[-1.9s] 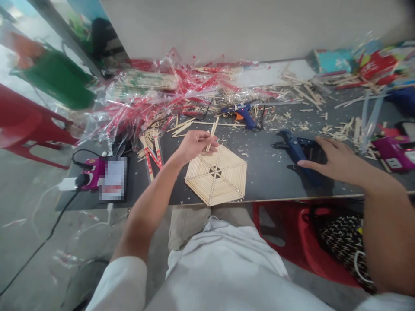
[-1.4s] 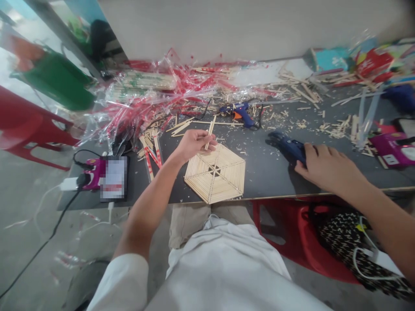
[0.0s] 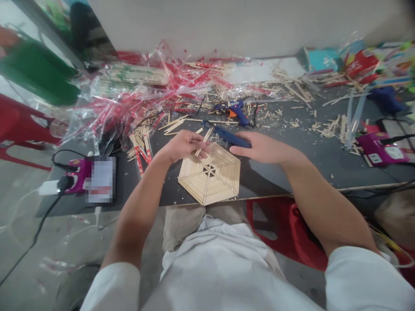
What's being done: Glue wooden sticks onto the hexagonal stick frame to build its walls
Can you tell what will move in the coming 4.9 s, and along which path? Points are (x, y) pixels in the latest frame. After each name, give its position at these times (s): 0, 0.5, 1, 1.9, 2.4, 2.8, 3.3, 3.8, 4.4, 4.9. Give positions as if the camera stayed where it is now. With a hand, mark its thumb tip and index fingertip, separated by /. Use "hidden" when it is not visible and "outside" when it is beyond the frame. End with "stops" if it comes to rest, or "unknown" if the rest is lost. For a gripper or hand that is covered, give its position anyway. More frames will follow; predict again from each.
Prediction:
dark blue hand cutter: (230, 137) (226, 140) (222, 140) (237, 136) (293, 132) (295, 132) (295, 133) (295, 133) (293, 135) (295, 137)
pair of short wooden sticks: (204, 141) (203, 142) (200, 143) (196, 136) (192, 136) (193, 135) (193, 135) (193, 135) (193, 135) hidden
short wooden stick: hidden hidden hidden hidden hidden hidden hidden (181, 135) (187, 121) (200, 128)
left hand: (208, 146)/(209, 148) (209, 148)/(204, 153) (206, 147)/(203, 153) (197, 140)/(198, 146) (187, 130)/(189, 131) (185, 133)/(184, 138) (185, 143)/(183, 144) (184, 144)/(180, 146) (185, 123)/(192, 126) (198, 131)/(201, 132)
right hand: (227, 149)/(226, 144) (222, 151)/(229, 153) (221, 149)/(237, 153) (235, 143)/(243, 150) (289, 145)/(309, 138) (287, 146)/(314, 137) (287, 146)/(312, 137) (288, 146)/(312, 137) (288, 144)/(297, 135) (221, 124)/(213, 121)

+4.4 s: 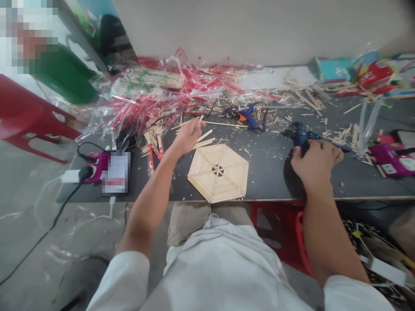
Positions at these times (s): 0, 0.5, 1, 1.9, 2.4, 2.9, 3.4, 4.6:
long wooden stick: (222, 124) (222, 124) (220, 118) (229, 110) (221, 107) (215, 108) (220, 107) (233, 104)
short wooden stick: (199, 122) (210, 129) (211, 131) (210, 126) (211, 129) (210, 130) (212, 129) (216, 132)
left hand: (197, 123)/(203, 127) (209, 131)/(211, 133) (209, 133)/(212, 137) (209, 129)/(211, 129) (209, 133)/(210, 132) (210, 132)/(205, 119) (212, 133)/(208, 118) (222, 136)/(220, 141)
right hand: (297, 149)/(307, 141) (231, 127)/(223, 123) (231, 126)/(223, 123) (215, 127)/(214, 127) (213, 128)/(212, 129) (211, 130)/(211, 132) (211, 129)/(210, 130) (214, 126)/(216, 130)

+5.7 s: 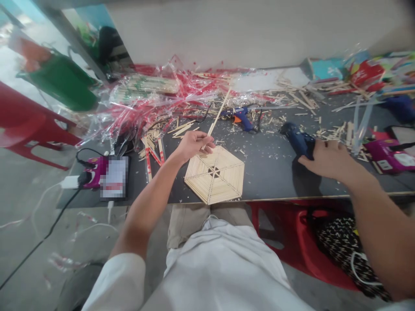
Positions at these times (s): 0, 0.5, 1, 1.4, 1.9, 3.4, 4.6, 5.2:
dark blue hand cutter: (300, 142) (263, 143) (234, 140) (231, 140) (232, 141) (296, 145) stops
long wooden stick: (218, 116) (216, 118) (222, 126) (220, 127) (210, 139) hidden hidden hidden
short wooden stick: (209, 136) (207, 137) (210, 141) (209, 143) (208, 140) (198, 125) (207, 129) (206, 133)
left hand: (214, 139)/(212, 144) (213, 139)/(212, 144) (216, 146)/(213, 151) (216, 147)/(211, 153) (215, 145)/(212, 151) (196, 131)/(200, 129) (202, 132)/(208, 129) (202, 137)/(206, 136)
right hand: (300, 154)/(318, 146) (269, 156)/(272, 162) (236, 155)/(238, 154) (227, 147)/(243, 158) (233, 148)/(242, 156) (205, 133)/(207, 126) (211, 130)/(206, 130) (208, 131)/(207, 132)

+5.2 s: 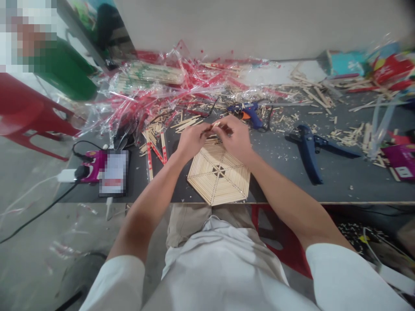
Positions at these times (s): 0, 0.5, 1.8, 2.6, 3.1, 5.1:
left hand: (206, 133)/(212, 133) (201, 136)/(209, 132) (217, 138)/(215, 143) (217, 142)/(207, 147) (217, 141)/(209, 146) (222, 136)/(219, 140)
right hand: (214, 127)/(214, 128) (222, 120)/(224, 123) (211, 134)/(218, 136) (214, 138)/(219, 138) (213, 136)/(219, 137) (312, 156)/(313, 159)

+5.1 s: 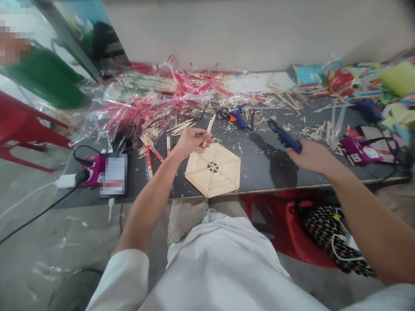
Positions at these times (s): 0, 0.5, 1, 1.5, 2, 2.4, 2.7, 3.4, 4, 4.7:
dark blue hand cutter: (286, 138) (234, 141) (229, 140) (232, 139) (232, 136) (233, 133) (244, 124) (288, 130) (292, 133) (292, 133)
short wooden stick: (208, 133) (209, 142) (209, 143) (209, 143) (210, 144) (210, 139) (205, 134) (198, 123) (199, 132) (209, 130)
short wooden stick: (210, 130) (212, 139) (210, 141) (211, 142) (211, 142) (212, 139) (206, 133) (199, 122) (200, 136) hidden
left hand: (215, 135)/(212, 140) (218, 147)/(213, 149) (216, 147)/(212, 152) (215, 148)/(212, 152) (217, 149)/(213, 153) (216, 146)/(212, 149) (211, 135)/(209, 140) (199, 127)/(198, 134) (197, 134)/(198, 136) (207, 132)/(208, 132)
right hand: (290, 150)/(291, 152) (236, 151)/(245, 156) (228, 147)/(238, 153) (227, 147)/(241, 156) (229, 142)/(241, 158) (234, 138)/(242, 154) (247, 131)/(247, 150) (283, 136)/(293, 139) (256, 122)/(252, 122) (212, 127)/(209, 123)

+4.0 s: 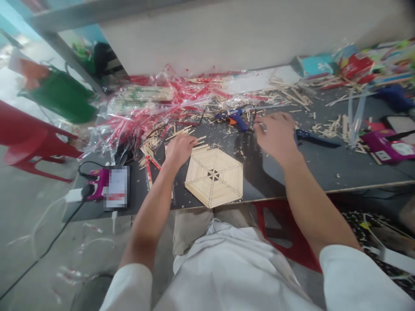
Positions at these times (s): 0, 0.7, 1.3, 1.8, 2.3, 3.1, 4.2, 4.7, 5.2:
blue glue gun with orange trigger: (237, 117) (237, 117) (237, 117) (237, 117) (237, 117) (237, 115) (230, 116) (227, 123) (228, 122)
short wooden stick: (198, 139) (207, 137) (219, 141) (215, 144) (214, 140) (204, 134) stops
left hand: (196, 141)/(198, 143) (205, 140)/(207, 139) (218, 158)/(218, 139) (221, 161)/(214, 123) (219, 159)/(213, 124) (210, 147)/(198, 117) stops
right hand: (257, 125)/(253, 124) (210, 134)/(207, 130) (214, 127)/(215, 125) (213, 133)/(214, 127) (211, 137)/(212, 130) (237, 124)/(242, 115) (223, 132)/(231, 125) (228, 135)/(230, 131) (229, 133)/(232, 131)

